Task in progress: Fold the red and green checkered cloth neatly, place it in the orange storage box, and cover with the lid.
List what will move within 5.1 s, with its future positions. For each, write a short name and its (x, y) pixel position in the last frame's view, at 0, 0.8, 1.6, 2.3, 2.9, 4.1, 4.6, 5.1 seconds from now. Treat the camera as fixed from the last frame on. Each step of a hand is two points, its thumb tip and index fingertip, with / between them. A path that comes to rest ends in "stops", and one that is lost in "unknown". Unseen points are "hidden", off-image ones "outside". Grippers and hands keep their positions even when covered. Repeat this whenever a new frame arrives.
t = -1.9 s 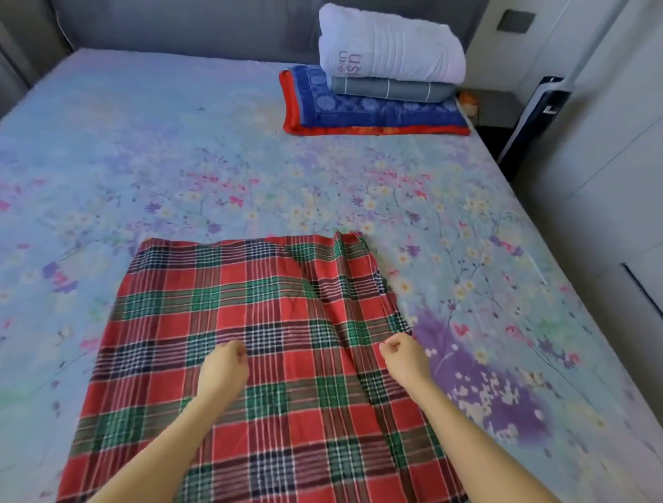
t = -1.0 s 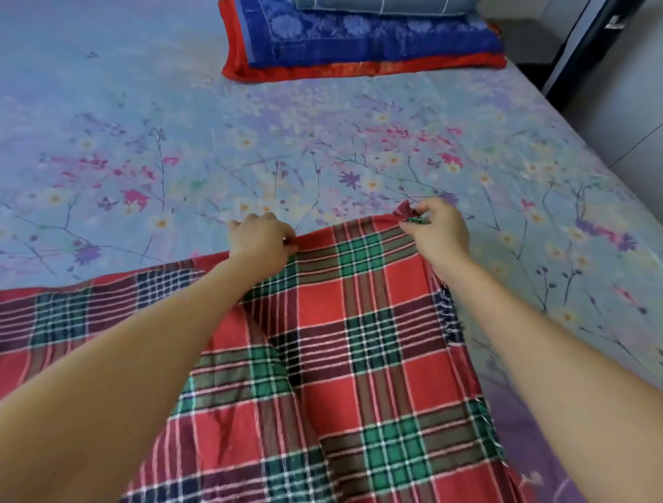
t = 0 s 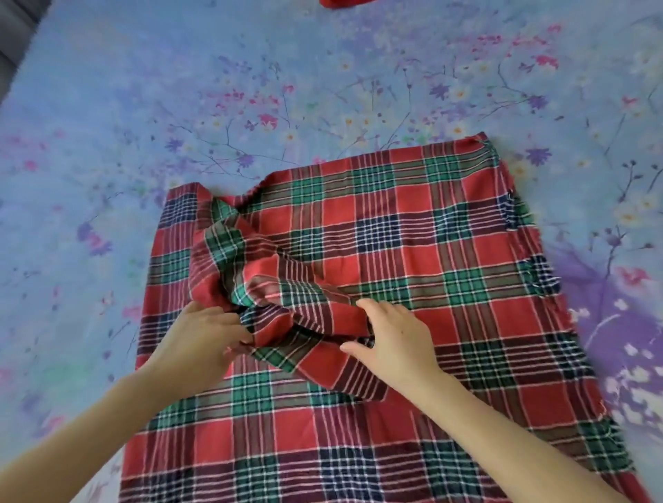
red and green checkered cloth: (347, 373) (337, 376) (361, 344) (380, 308) (364, 274) (331, 274) (328, 277) (346, 264)
left hand: (232, 368)/(247, 357) (303, 226)/(314, 228) (340, 221)/(337, 195) (346, 176)/(361, 168) (243, 190)/(260, 168) (128, 183)/(121, 187) (327, 180)/(327, 167) (314, 169)/(313, 175)
right hand: (343, 336)/(356, 303) (381, 248)/(383, 254) (500, 226)/(496, 251) (538, 121)/(528, 128) (495, 115)/(490, 83) (333, 156)/(341, 163) (487, 171)/(483, 136) (462, 109)/(464, 132)

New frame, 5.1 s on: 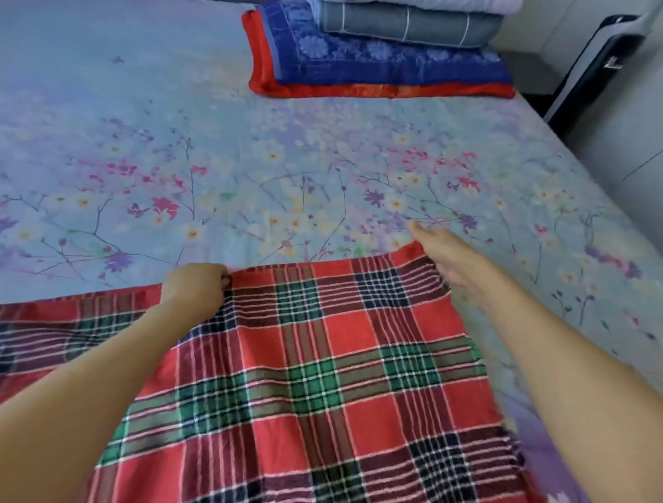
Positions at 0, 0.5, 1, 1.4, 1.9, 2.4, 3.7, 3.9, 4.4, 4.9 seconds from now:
red and green checkered cloth: (259, 420) (266, 406) (268, 403) (264, 410) (258, 412) outside outside outside outside outside
left hand: (222, 276)/(222, 281) (215, 278)/(227, 285) (214, 278)/(226, 287) (221, 279)/(225, 291) (218, 261)/(215, 269) (287, 444)/(281, 385) unknown
right hand: (403, 224)/(403, 245) (410, 244)/(405, 254) (418, 237)/(424, 237) (397, 300)/(396, 276) (434, 247)/(435, 247) outside/(335, 460) outside outside outside outside

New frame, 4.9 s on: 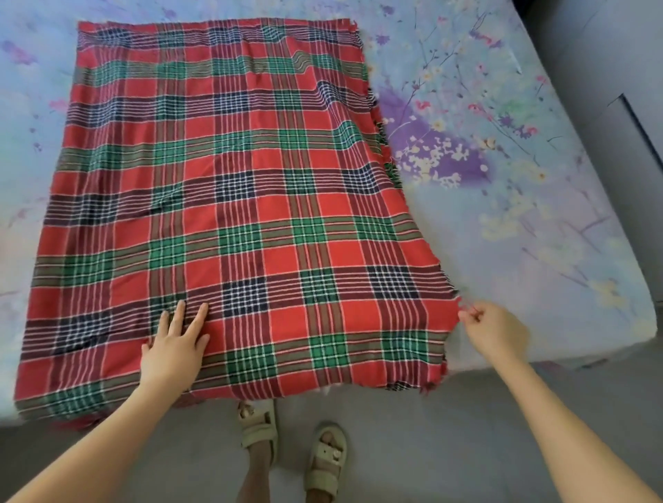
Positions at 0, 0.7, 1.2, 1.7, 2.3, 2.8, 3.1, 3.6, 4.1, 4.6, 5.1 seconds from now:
red and green checkered cloth: (230, 192) (225, 206) (227, 213) (231, 245) (182, 278) outside (132, 348) (207, 187) (231, 124) (238, 142) (247, 184)
left hand: (209, 330)/(203, 301) (174, 364)/(166, 334) (82, 432)/(42, 431) (75, 422)/(43, 411) outside outside unknown
right hand: (462, 313)/(470, 324) (416, 356)/(417, 347) (414, 382)/(418, 365) (414, 398)/(413, 380) (457, 414)/(470, 412) outside unknown

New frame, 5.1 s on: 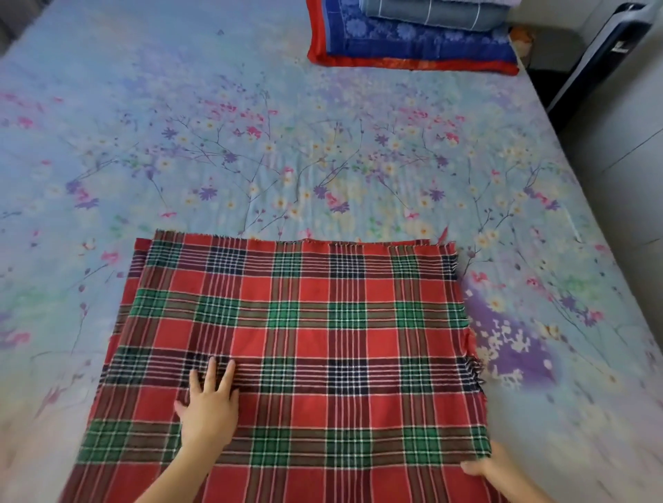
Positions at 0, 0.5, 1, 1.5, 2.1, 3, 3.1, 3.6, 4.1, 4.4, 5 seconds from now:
red and green checkered cloth: (292, 373) (204, 402) (165, 388) (169, 389) outside (186, 447) (189, 446) (188, 445) outside hidden outside
left hand: (239, 385)/(232, 356) (136, 468)/(142, 459) (65, 482)/(67, 487) (80, 497)/(73, 499) outside (140, 395)/(119, 359) (130, 403)/(104, 394) (108, 419)/(106, 435) outside unknown
right hand: (462, 479)/(464, 445) (266, 412)/(273, 356) (93, 488)/(120, 479) (237, 496)/(259, 474) outside (278, 371)/(307, 380) (281, 394)/(304, 404) (286, 400)/(310, 406) outside unknown

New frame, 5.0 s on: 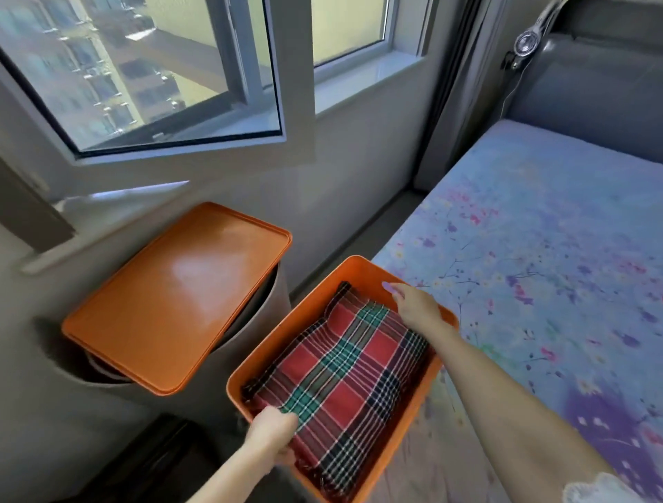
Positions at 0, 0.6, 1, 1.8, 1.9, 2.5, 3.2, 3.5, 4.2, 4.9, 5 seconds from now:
orange box lid: (181, 292) (181, 292) (181, 292) (270, 176) (311, 195) (363, 366) (338, 371) (339, 370) (344, 362) stops
left hand: (290, 415)/(290, 419) (312, 428)/(303, 364) (224, 356)/(213, 305) (136, 192)/(142, 177) (173, 176)/(170, 165) (275, 358)/(268, 347) (252, 365)/(249, 354) (247, 366)/(249, 343) (246, 347)/(253, 341) (237, 357)/(232, 376) (241, 354)/(236, 371)
right hand: (395, 289)/(389, 282) (355, 393)/(368, 341) (321, 348)/(331, 324) (307, 329)/(337, 317) (338, 320)/(377, 309) (393, 465)/(416, 460) (361, 451)/(385, 456) (360, 447)/(386, 451) (361, 440)/(381, 442) stops

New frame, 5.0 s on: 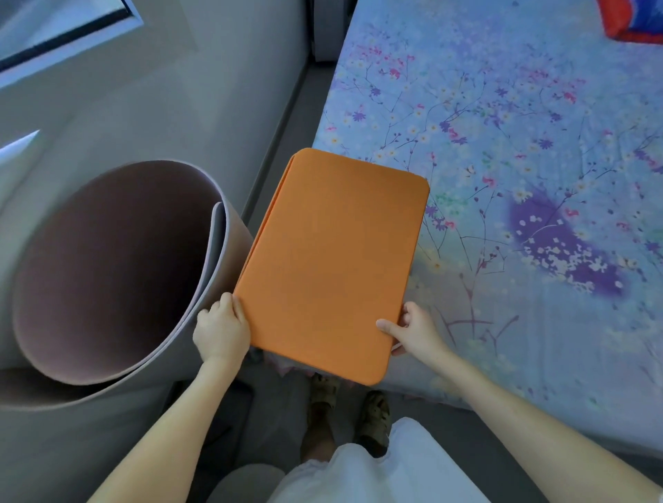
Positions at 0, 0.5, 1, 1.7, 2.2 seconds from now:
left hand: (231, 299)/(235, 316) (244, 290)/(247, 316) (250, 280)/(252, 294) (288, 178)/(283, 178) (302, 147)/(304, 151)
right hand: (375, 319)/(389, 312) (389, 307)/(395, 308) (384, 302)/(394, 299) (391, 268)/(408, 251) (414, 168)/(408, 181)

